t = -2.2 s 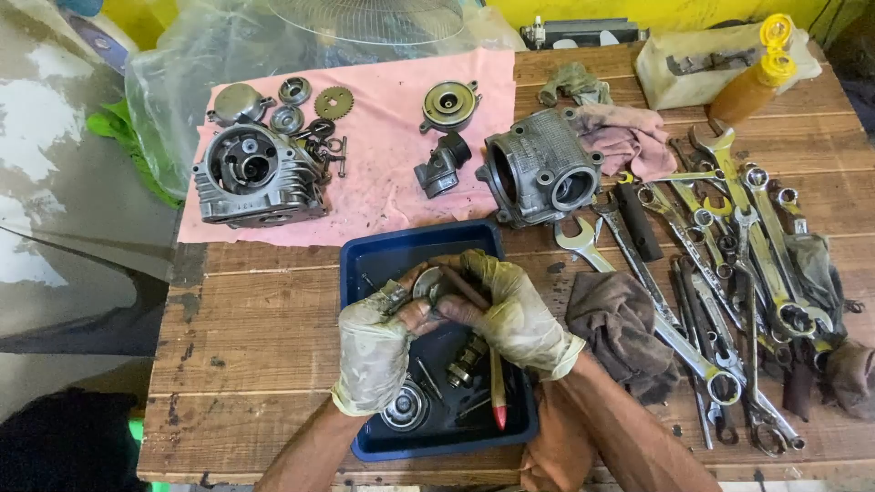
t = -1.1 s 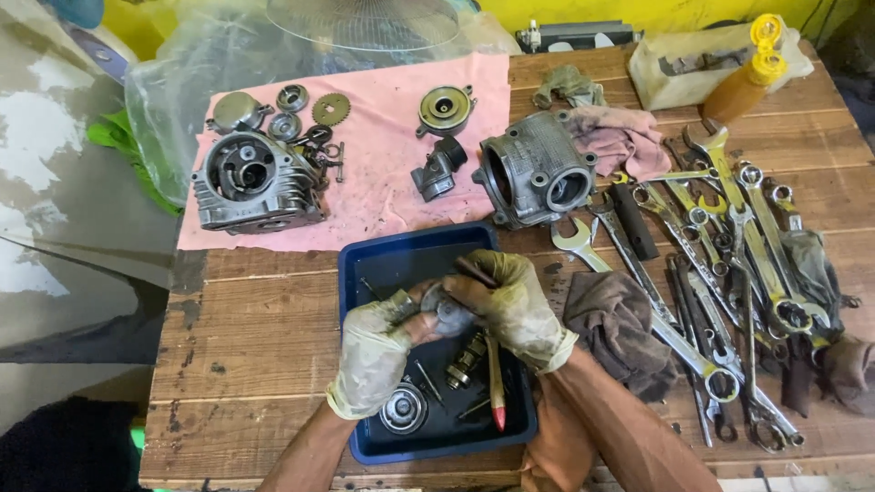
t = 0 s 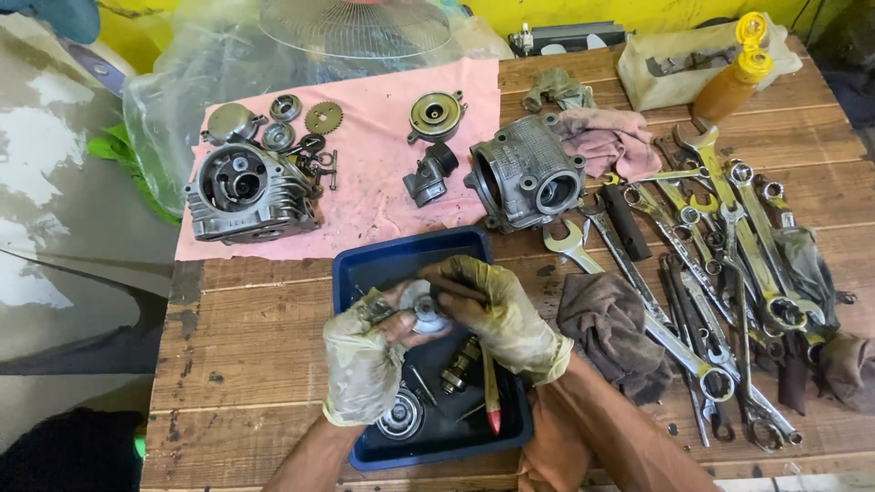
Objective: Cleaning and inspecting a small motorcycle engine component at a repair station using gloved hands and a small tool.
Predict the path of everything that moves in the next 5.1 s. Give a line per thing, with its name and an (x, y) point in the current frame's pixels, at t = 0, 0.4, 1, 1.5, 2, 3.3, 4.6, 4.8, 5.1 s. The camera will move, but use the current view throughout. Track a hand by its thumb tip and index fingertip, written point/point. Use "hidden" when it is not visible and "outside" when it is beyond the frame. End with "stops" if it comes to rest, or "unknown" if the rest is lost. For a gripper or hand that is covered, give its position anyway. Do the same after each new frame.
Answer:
round silver metal disc part: (424, 307) (424, 309) (434, 312) (423, 304) (413, 298) (414, 305) (431, 322) (410, 304) (435, 326)
thin brown abrasive stick: (458, 288) (457, 288) (458, 280) (459, 282) (446, 286) (444, 284) (438, 298) (440, 290) (439, 286)
left hand: (415, 318)/(411, 287) (413, 317)/(411, 287) (424, 322)/(425, 293) (413, 319)/(412, 287) (403, 310)/(400, 282) (421, 312)/(417, 285) (450, 341)/(448, 304) (414, 307)/(408, 287) (434, 323)/(431, 303)
right hand: (441, 297)/(425, 272) (441, 295)/(426, 278) (438, 284)/(433, 275) (438, 286)/(429, 274) (433, 300)/(418, 268) (433, 290)/(419, 275) (422, 309)/(436, 311) (428, 297)/(433, 295) (423, 295)/(429, 287)

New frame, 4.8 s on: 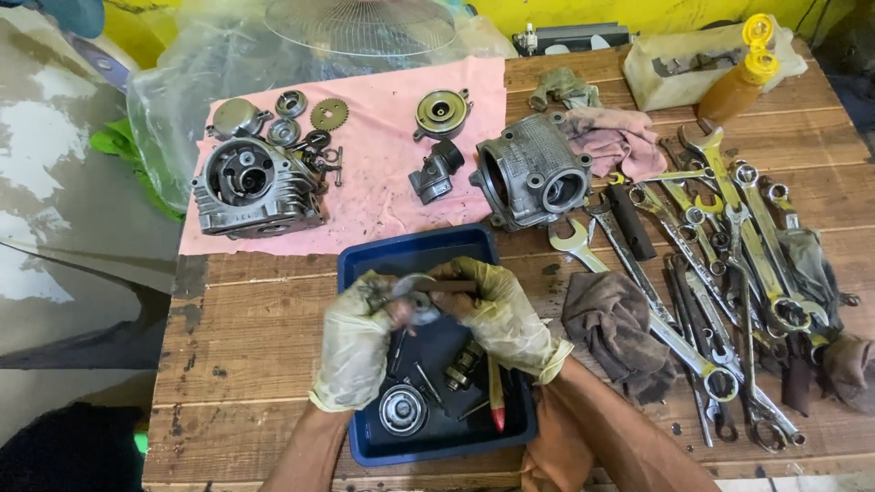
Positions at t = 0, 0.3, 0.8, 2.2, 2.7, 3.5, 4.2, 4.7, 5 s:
round silver metal disc part: (416, 299) (440, 321) (428, 309) (426, 303) (426, 307) (428, 312) (421, 303) (428, 310) (421, 303)
left hand: (420, 302)/(414, 282) (439, 319)/(436, 299) (429, 311)/(422, 300) (442, 303)/(433, 287) (439, 306)/(433, 287) (439, 317)/(431, 292) (428, 312)/(426, 282) (444, 317)/(440, 297) (438, 302)/(432, 283)

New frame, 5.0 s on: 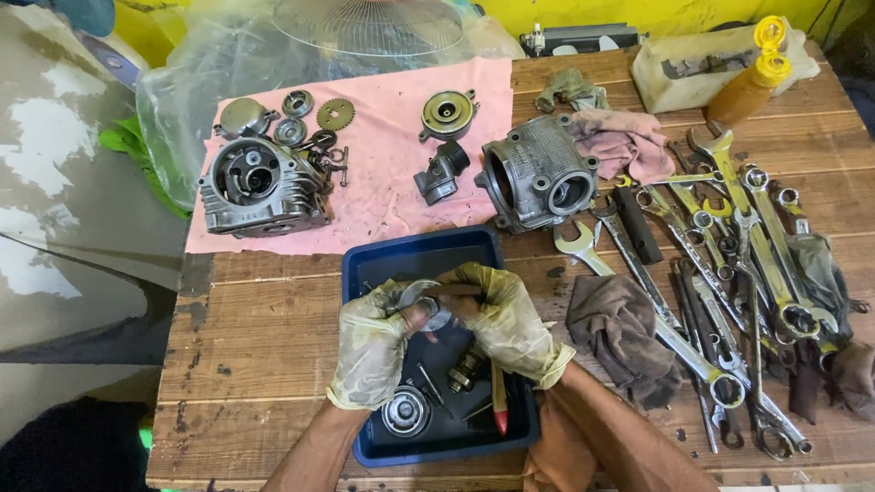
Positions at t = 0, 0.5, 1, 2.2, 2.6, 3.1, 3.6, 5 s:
round silver metal disc part: (425, 305) (419, 300) (436, 324) (420, 292) (430, 304) (429, 308) (434, 314) (417, 292)
left hand: (442, 305)/(436, 285) (427, 302)/(423, 283) (442, 330)/(434, 300) (421, 299)/(425, 280) (442, 304)/(433, 287) (433, 313)/(432, 298) (435, 320)/(434, 307) (417, 286)/(409, 273)
right hand: (434, 301)/(444, 299) (438, 302)/(447, 297) (440, 309)/(445, 305) (445, 300)/(429, 260) (439, 307)/(431, 273) (446, 289)/(432, 275) (444, 288)/(432, 285) (432, 284)/(430, 266)

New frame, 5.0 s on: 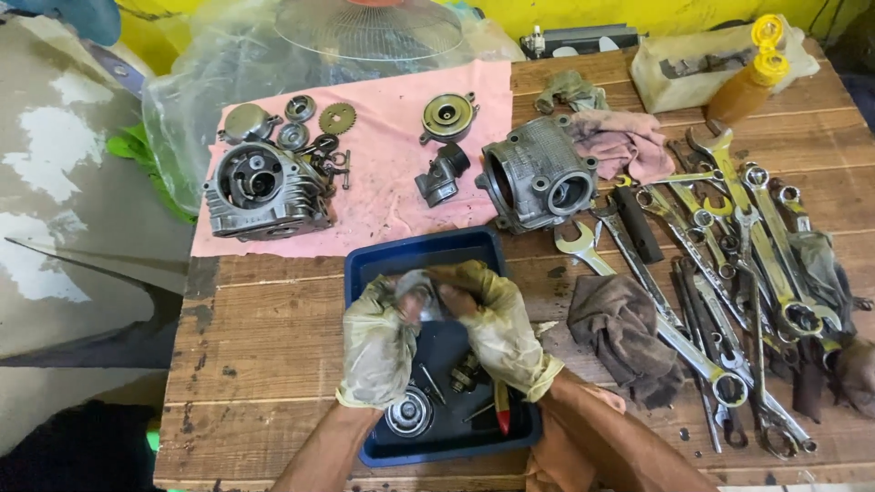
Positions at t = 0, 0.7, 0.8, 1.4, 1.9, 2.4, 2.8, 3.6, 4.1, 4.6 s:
round silver metal disc part: (418, 294) (432, 307) (417, 301) (424, 312) (411, 294) (456, 326) (451, 326) (428, 291) (441, 311) (446, 321)
thin brown abrasive stick: (454, 280) (463, 286) (450, 280) (454, 277) (477, 258) (470, 268) (468, 269) (485, 255) (459, 279) (462, 283)
left hand: (419, 288)/(411, 275) (440, 298)/(425, 276) (432, 290)/(418, 273) (436, 311)/(426, 283) (420, 302)/(416, 285) (443, 321)/(452, 303) (424, 307)/(437, 301) (410, 282)/(431, 278) (445, 320)/(450, 302) (444, 333)/(444, 308)
right hand: (433, 285)/(431, 267) (434, 291)/(437, 269) (429, 301)/(429, 275) (434, 283)/(438, 268) (464, 264)/(473, 264) (452, 283)/(459, 272) (454, 273)/(460, 278) (465, 258)/(468, 248) (439, 288)/(442, 273) (441, 300)/(441, 289)

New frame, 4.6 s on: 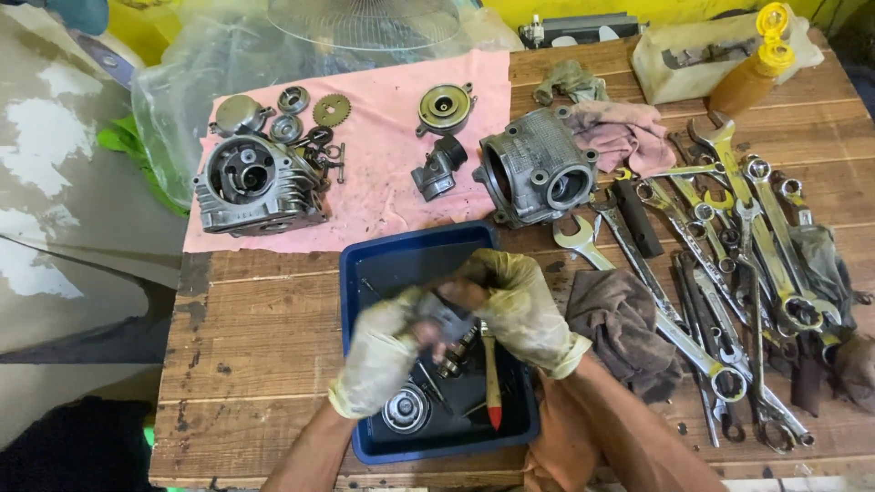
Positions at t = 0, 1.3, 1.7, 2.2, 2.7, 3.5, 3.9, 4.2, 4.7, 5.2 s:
round silver metal disc part: (442, 317) (431, 307) (421, 298) (427, 309) (416, 290) (417, 294) (427, 301) (428, 297) (421, 299) (415, 292)
thin brown abrasive stick: (458, 279) (458, 279) (451, 280) (446, 280) (449, 284) (452, 276) (450, 272) (458, 278) (452, 275) (445, 302)
left hand: (440, 330)/(439, 304) (428, 313)/(441, 295) (420, 307)/(424, 288) (425, 304)/(421, 282) (418, 295)/(420, 282) (435, 297)/(420, 277) (442, 298)/(429, 279) (445, 298)/(427, 271) (423, 304)/(429, 288) (414, 296)/(414, 276)
right hand: (436, 297)/(436, 285) (438, 291)/(440, 287) (431, 290)/(431, 277) (432, 289)/(428, 274) (438, 287)/(435, 273) (428, 282)/(432, 265) (443, 286)/(429, 268) (435, 281)/(434, 266) (432, 285)/(424, 265) (432, 300)/(426, 266)

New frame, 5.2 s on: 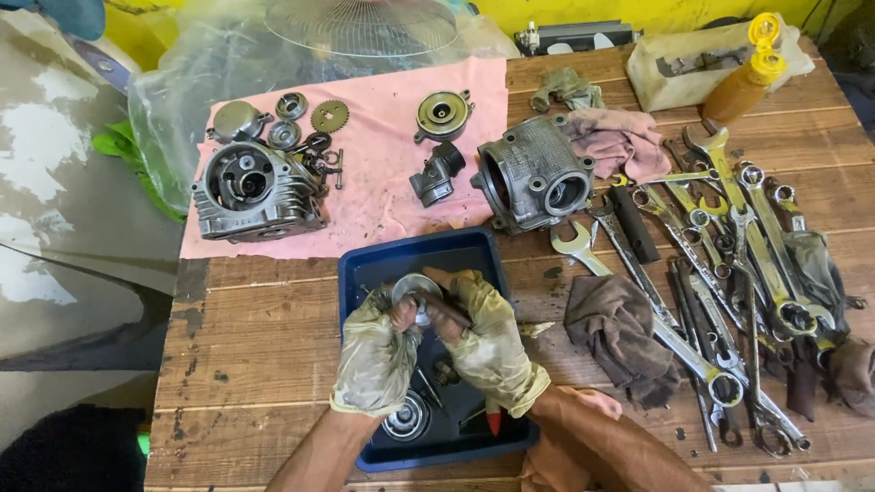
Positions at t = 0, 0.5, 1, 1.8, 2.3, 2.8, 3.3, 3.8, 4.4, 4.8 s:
round silver metal disc part: (416, 298) (432, 318) (435, 319) (420, 313) (424, 311) (415, 311) (419, 313) (429, 318) (419, 316) (430, 321)
thin brown abrasive stick: (446, 309) (449, 281) (465, 264) (450, 287) (455, 282) (450, 292) (452, 291) (453, 286) stops
left hand: (414, 303)/(415, 283) (435, 323)/(429, 296) (442, 325)/(432, 303) (429, 319)/(418, 296) (431, 308)/(426, 288) (427, 311)/(427, 295) (427, 315)/(426, 298) (433, 321)/(430, 301) (426, 317)/(424, 301) (433, 320)/(431, 309)
right hand: (433, 307)/(427, 272) (431, 291)/(444, 293) (450, 278)/(447, 263) (439, 294)/(435, 287) (440, 292)/(436, 281) (436, 296)/(428, 289) (433, 297)/(428, 291) (433, 291)/(431, 292) (436, 295)/(435, 290) (430, 297)/(426, 289)

